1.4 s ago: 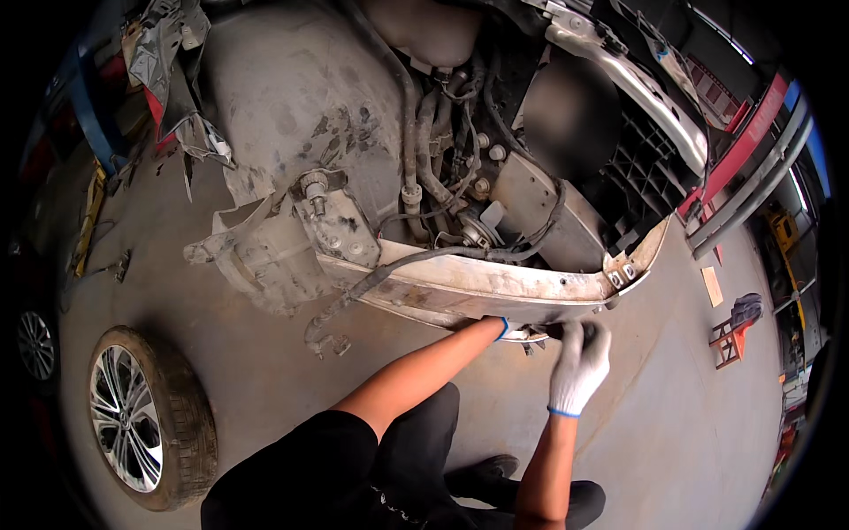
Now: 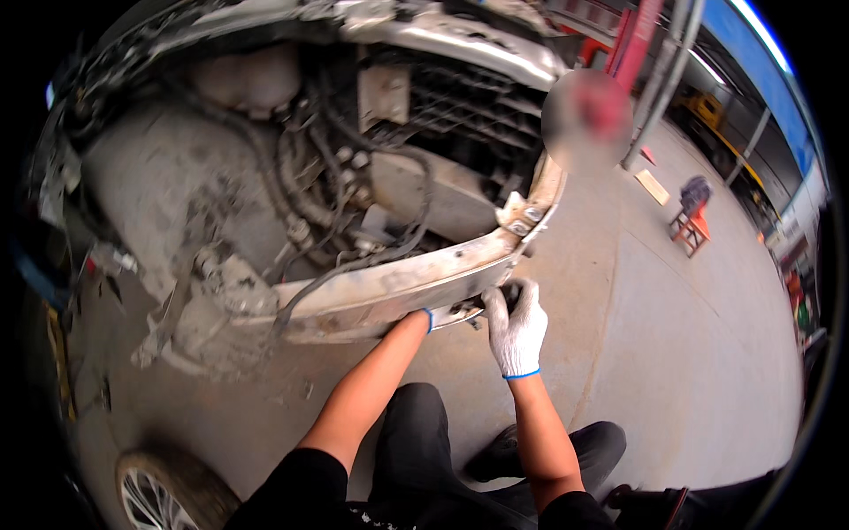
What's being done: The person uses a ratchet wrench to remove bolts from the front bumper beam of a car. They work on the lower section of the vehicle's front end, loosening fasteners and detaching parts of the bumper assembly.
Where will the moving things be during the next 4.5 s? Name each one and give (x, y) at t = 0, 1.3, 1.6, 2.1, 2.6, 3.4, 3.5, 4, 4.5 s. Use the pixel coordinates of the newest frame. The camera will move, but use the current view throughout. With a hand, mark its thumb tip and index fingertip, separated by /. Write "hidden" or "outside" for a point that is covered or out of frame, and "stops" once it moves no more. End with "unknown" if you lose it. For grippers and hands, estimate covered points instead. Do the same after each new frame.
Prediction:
ratchet wrench with black handle: (488, 301) (485, 293) (506, 332) (495, 317) (474, 297) (502, 336) (492, 342) (502, 330) (491, 304)
left hand: (463, 278)/(459, 266) (452, 278)/(447, 269) (455, 280)/(449, 270) (447, 280)/(445, 273) (446, 279)/(444, 273) (454, 286)/(452, 278) (461, 276)/(457, 266) (452, 282)/(446, 270) (447, 284)/(439, 270)
right hand: (495, 292)/(510, 290) (480, 292)/(501, 292) (537, 328)/(537, 333) (513, 310)/(522, 316) (466, 295)/(483, 295) (529, 340)/(528, 342) (525, 348)/(525, 352) (530, 327)/(533, 331) (499, 293)/(509, 296)

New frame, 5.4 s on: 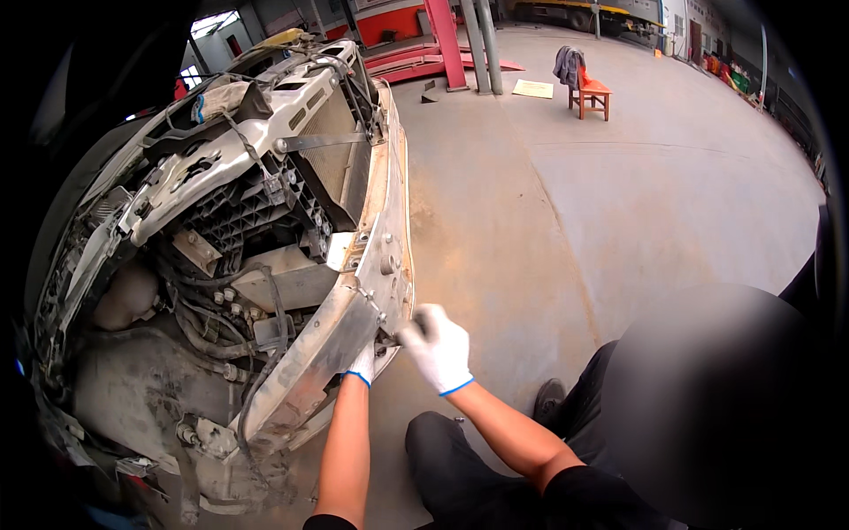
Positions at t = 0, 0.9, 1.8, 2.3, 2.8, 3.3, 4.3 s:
ratchet wrench with black handle: (402, 337) (396, 336) (390, 339) (347, 338) (421, 344) (427, 355) (412, 371)
right hand: (404, 321)/(418, 317) (396, 323)/(414, 320) (395, 325)/(408, 321) (342, 339)/(362, 326) (456, 323)/(449, 331) (458, 340)/(451, 351) (421, 379)/(421, 376)

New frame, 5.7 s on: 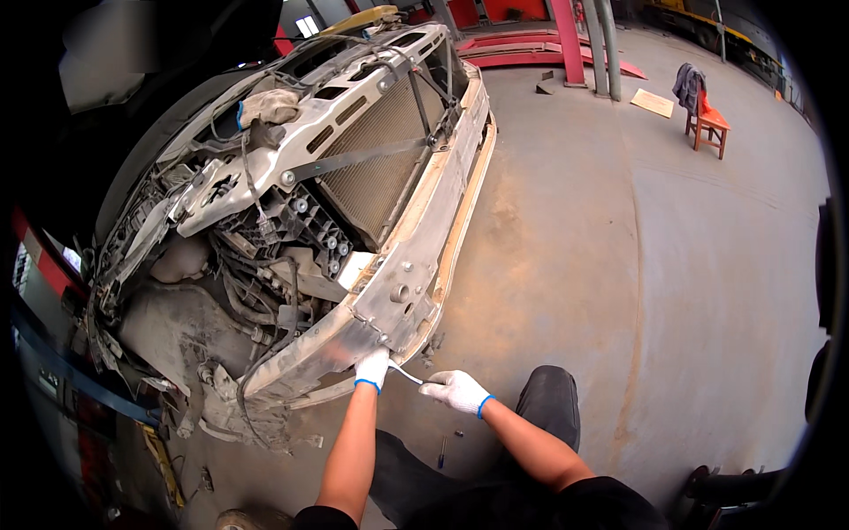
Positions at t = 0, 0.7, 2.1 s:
ratchet wrench with black handle: (418, 382) (425, 380) (426, 354)
left hand: (385, 351)/(382, 349) (395, 349)/(391, 358) (402, 328)/(402, 320)
right hand: (423, 389)/(427, 388) (430, 386)/(432, 387) (441, 348)/(451, 337)

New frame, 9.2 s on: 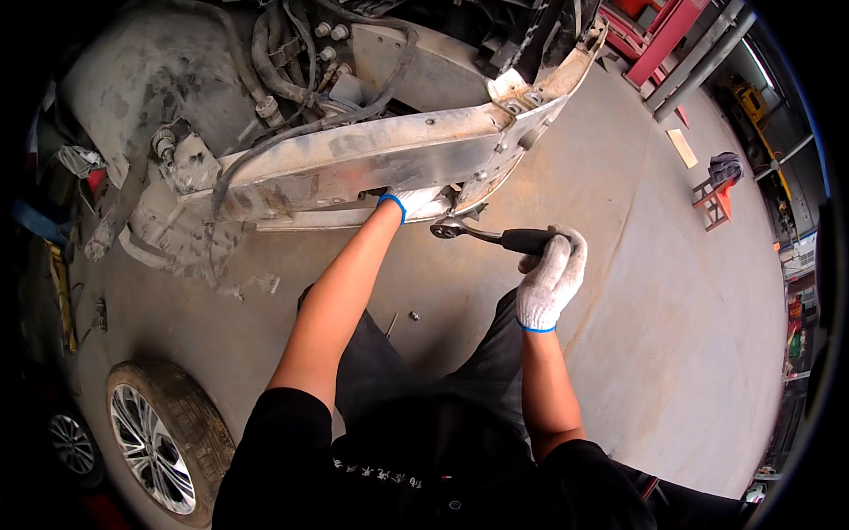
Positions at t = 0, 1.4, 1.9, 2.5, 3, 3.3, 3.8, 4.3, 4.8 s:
ratchet wrench with black handle: (501, 238) (462, 293) (458, 296) (463, 294) (472, 292) (476, 292) (484, 293) stops
left hand: (446, 178)/(441, 170) (418, 176)/(408, 171) (417, 182)/(403, 173) (397, 169)/(392, 162) (394, 169)/(391, 159) (391, 162)/(385, 152) (402, 160)/(397, 150) (405, 168)/(400, 155) (394, 161)/(392, 154)
right hand: (551, 235)/(547, 227) (494, 283)/(490, 285) (479, 287)/(481, 286) (482, 285)/(482, 283) (485, 284)/(487, 282) (491, 283)/(489, 282) (497, 285)/(495, 284) unknown

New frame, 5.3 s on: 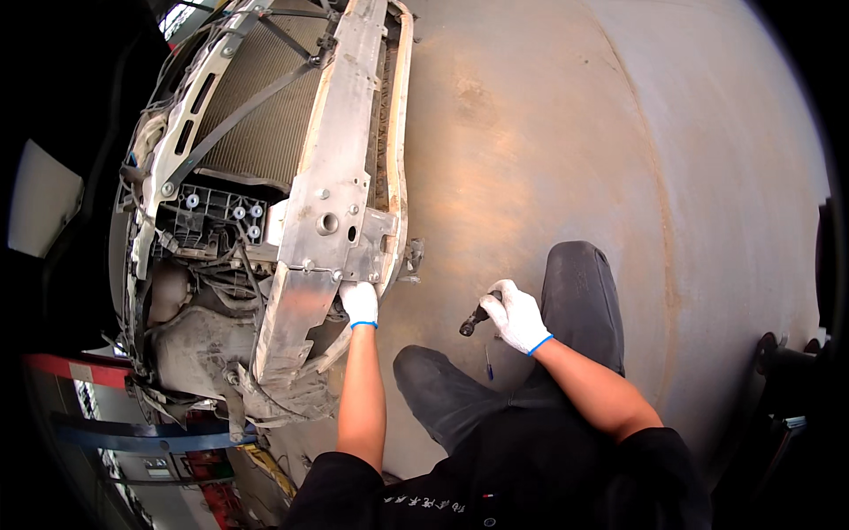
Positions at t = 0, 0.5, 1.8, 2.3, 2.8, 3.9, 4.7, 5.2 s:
left hand: (361, 281)/(359, 277) (367, 279)/(363, 273) (370, 278)/(368, 276) (373, 279)/(370, 272) (377, 272)/(377, 272) (376, 268)/(379, 272) (373, 274)/(371, 275) (373, 274)/(368, 275)

